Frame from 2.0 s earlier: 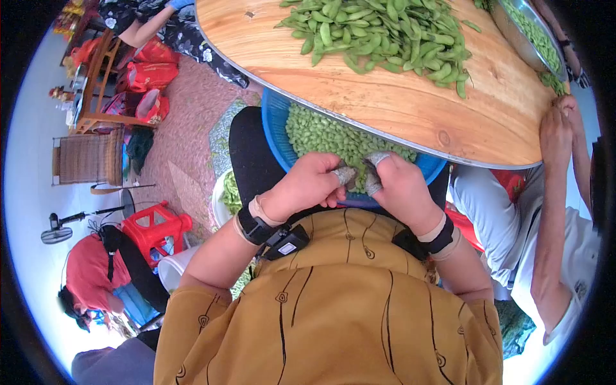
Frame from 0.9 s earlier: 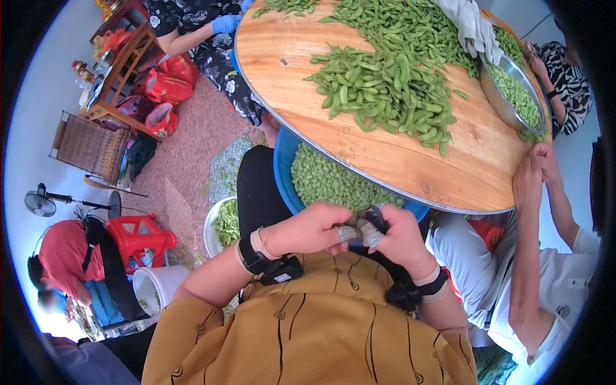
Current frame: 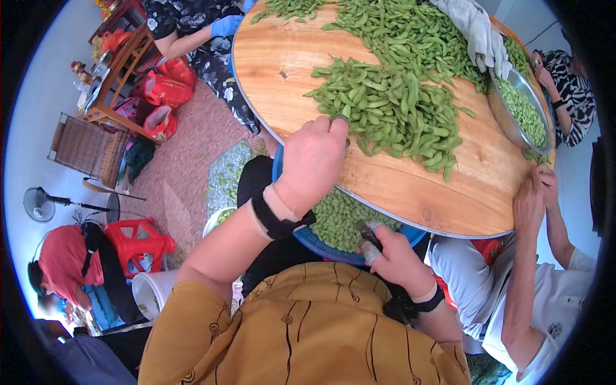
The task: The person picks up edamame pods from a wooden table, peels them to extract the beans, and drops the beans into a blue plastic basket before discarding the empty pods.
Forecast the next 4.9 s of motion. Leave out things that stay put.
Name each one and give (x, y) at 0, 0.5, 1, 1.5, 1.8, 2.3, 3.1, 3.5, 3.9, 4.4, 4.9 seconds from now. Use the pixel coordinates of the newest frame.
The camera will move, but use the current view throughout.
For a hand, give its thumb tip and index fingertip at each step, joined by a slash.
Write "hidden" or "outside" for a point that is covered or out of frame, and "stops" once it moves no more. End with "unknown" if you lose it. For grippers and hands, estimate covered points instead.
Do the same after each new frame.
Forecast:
small black peeling tool: (370, 236) (392, 208) (385, 214) (383, 221) (376, 221) (376, 230) (374, 228) (379, 230) (398, 217) (393, 225) (385, 225)
green edamame pod: hidden (376, 180) (370, 204) (372, 215) (364, 214) (361, 226) hidden hidden hidden hidden hidden
left hand: (332, 146)/(339, 129) (355, 194)/(364, 187) (336, 218)/(354, 206) (358, 226)/(359, 230) (343, 227)/(347, 218) (337, 240)/(347, 241) (305, 179)/(304, 165) (317, 135)/(320, 120) (358, 218)/(369, 211) (358, 217)/(367, 229) (349, 222)/(356, 216)
right hand: (363, 248)/(367, 235) (389, 222)/(382, 190) (381, 225)/(372, 202) (381, 232)/(369, 223) (371, 233)/(365, 226) (363, 242)/(364, 232) (365, 234)/(375, 227) (372, 239)/(377, 229) (381, 227)/(381, 217) (376, 236)/(375, 215) (382, 242)/(371, 214)

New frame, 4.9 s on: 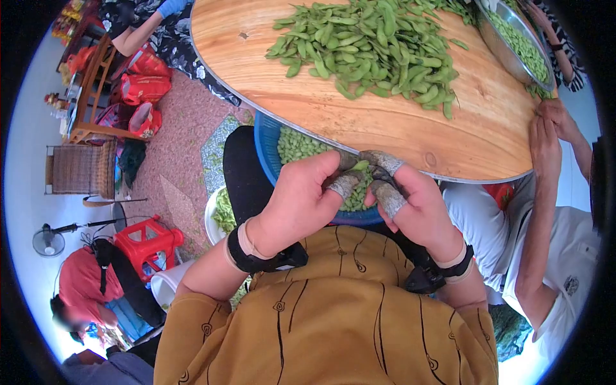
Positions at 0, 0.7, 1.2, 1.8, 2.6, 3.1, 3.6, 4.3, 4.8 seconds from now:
small black peeling tool: (383, 176) (379, 178) (369, 181) (373, 189) (373, 190) (378, 180) (370, 191) (371, 190) (384, 190)
green edamame pod: (359, 168) (362, 176) (354, 174) (347, 190) (354, 196) (352, 203) (348, 187) (251, 195) hidden
left hand: (341, 178)/(349, 170) (346, 182)/(338, 174) (331, 193)/(335, 182) (328, 172)/(342, 172) (330, 195)/(338, 193) (338, 196)/(343, 200) (331, 188)/(338, 172) (238, 196)/(243, 183) (279, 79)/(275, 63)
right hand: (382, 197)/(364, 166) (381, 185)/(368, 179) (370, 194)/(363, 196) (373, 201)/(361, 193) (368, 198)/(372, 183) (366, 194)/(366, 192) (366, 201)/(372, 194) (362, 202)/(371, 193) (377, 197)/(386, 188)

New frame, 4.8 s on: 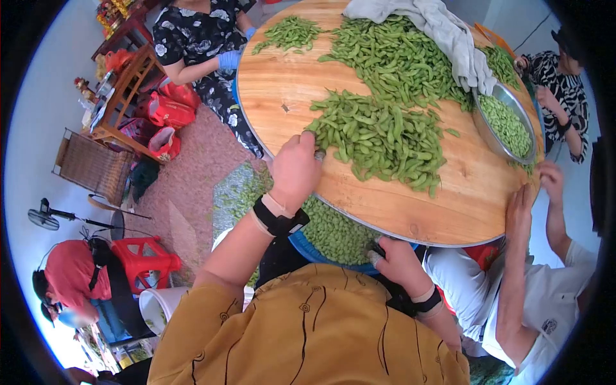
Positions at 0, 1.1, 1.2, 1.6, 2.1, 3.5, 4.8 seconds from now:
small black peeling tool: (376, 249) (376, 261) (378, 264) (379, 274) (369, 268) (392, 236) (373, 243)
green edamame pod: hidden hidden hidden hidden hidden (379, 220) (361, 234)
left hand: (311, 157)/(310, 144) (312, 161)/(314, 144) (311, 162)/(314, 145) (317, 149)/(316, 137) (315, 157)/(313, 147) (376, 229)/(382, 221) (347, 234)/(355, 233)
right hand: (370, 254)/(378, 248) (370, 269)/(380, 263) (372, 271)/(382, 265) (369, 279)/(380, 274) (361, 274)/(367, 269) (377, 244)/(381, 229) (369, 253)/(358, 239)

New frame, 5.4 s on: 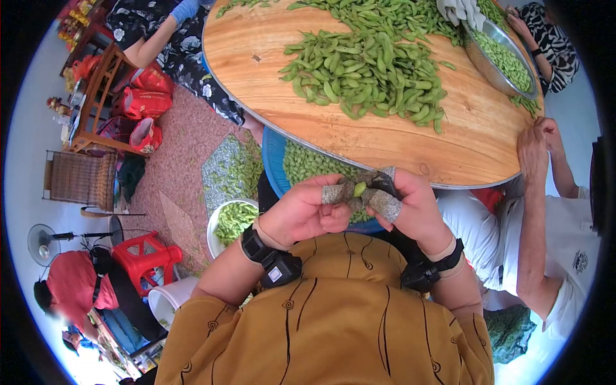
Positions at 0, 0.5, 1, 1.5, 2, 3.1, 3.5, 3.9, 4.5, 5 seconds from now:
small black peeling tool: (382, 183) (386, 181) (387, 178) (384, 187) (380, 184) (386, 198) (392, 176) (386, 185) (380, 191) (377, 194)
green edamame pod: (359, 189) (363, 190) (359, 178) (358, 201) (353, 201) hidden hidden hidden hidden hidden
green edamame pod: hidden hidden hidden hidden hidden hidden (358, 158) (367, 175) (362, 190) (359, 193)
left hand: (341, 188)/(355, 190) (348, 185)/(361, 197) (350, 188)/(358, 195) (354, 207)/(352, 204) (348, 204)/(346, 203) (304, 104)/(311, 90) (350, 175)/(357, 156) (354, 193)/(365, 177) (359, 203)/(358, 196) (351, 195)/(352, 200)
right hand: (369, 197)/(365, 194) (370, 193)/(368, 189) (370, 191)/(368, 183) (371, 198)/(372, 197) (367, 192)/(367, 191) (381, 210)/(377, 203) (392, 193)/(379, 158) (387, 202)/(371, 173) (378, 201)/(365, 195) (375, 207)/(366, 202)

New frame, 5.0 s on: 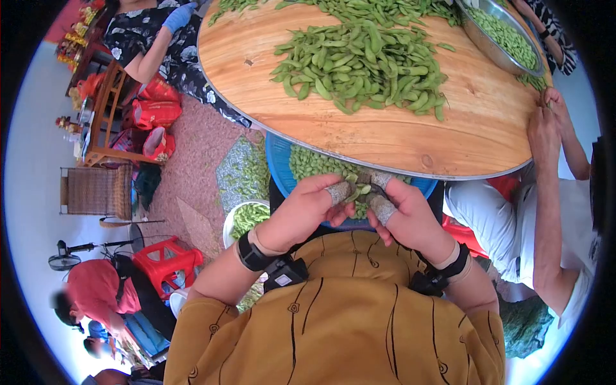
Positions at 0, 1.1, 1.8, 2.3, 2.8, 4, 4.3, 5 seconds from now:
small black peeling tool: (376, 192) (372, 190) (383, 203) (390, 180) (388, 175) (374, 189) (386, 193) (387, 181)
green edamame pod: (357, 192) (342, 208) hidden hidden hidden hidden hidden hidden
green edamame pod: hidden hidden hidden (341, 121) (368, 166) hidden hidden hidden
left hand: (348, 194)/(350, 199) (337, 214)/(334, 219) (313, 102)/(322, 93) (328, 138)/(323, 94) (337, 180)/(353, 122) (273, 175)/(280, 160) (310, 114)/(321, 94) (313, 140)/(322, 123)
right hand: (374, 205)/(364, 200) (354, 209)/(355, 204) (374, 214)/(384, 207) (387, 200)/(375, 178) (388, 191)/(371, 164) (365, 200)/(367, 188) (376, 203)/(380, 191) (385, 200)/(377, 182)

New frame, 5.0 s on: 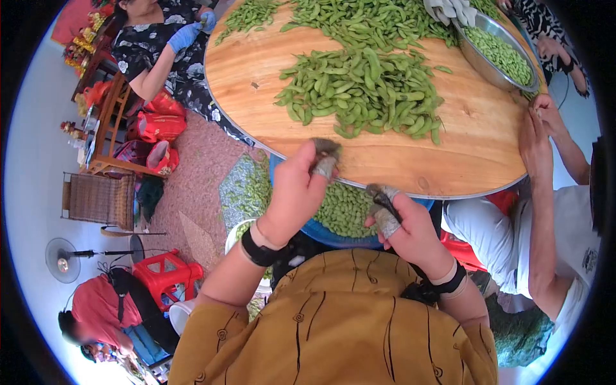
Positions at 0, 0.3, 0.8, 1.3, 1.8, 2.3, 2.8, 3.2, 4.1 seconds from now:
small black peeling tool: (384, 202) (378, 201) (376, 204) (380, 209) (375, 204) (367, 219) (379, 218) (382, 199) (387, 213)
green edamame pod: (329, 154) (356, 191) (358, 196) (363, 206) (358, 200) (290, 228) hidden hidden hidden
left hand: (315, 164)/(324, 148) (343, 210)/(357, 185) (332, 211)/(348, 198) (348, 204)/(364, 210) (345, 217)/(352, 212) (289, 232)/(281, 224) (326, 146)/(327, 126) (334, 193)/(349, 177) (345, 124)/(345, 109)
right hand: (381, 220)/(375, 203) (376, 215)/(363, 193) (377, 226)/(363, 199) (375, 222)/(358, 206) (376, 222)/(365, 199) (365, 229)/(361, 213) (376, 227)/(382, 218) (373, 217)/(368, 189) (377, 228)/(378, 207)

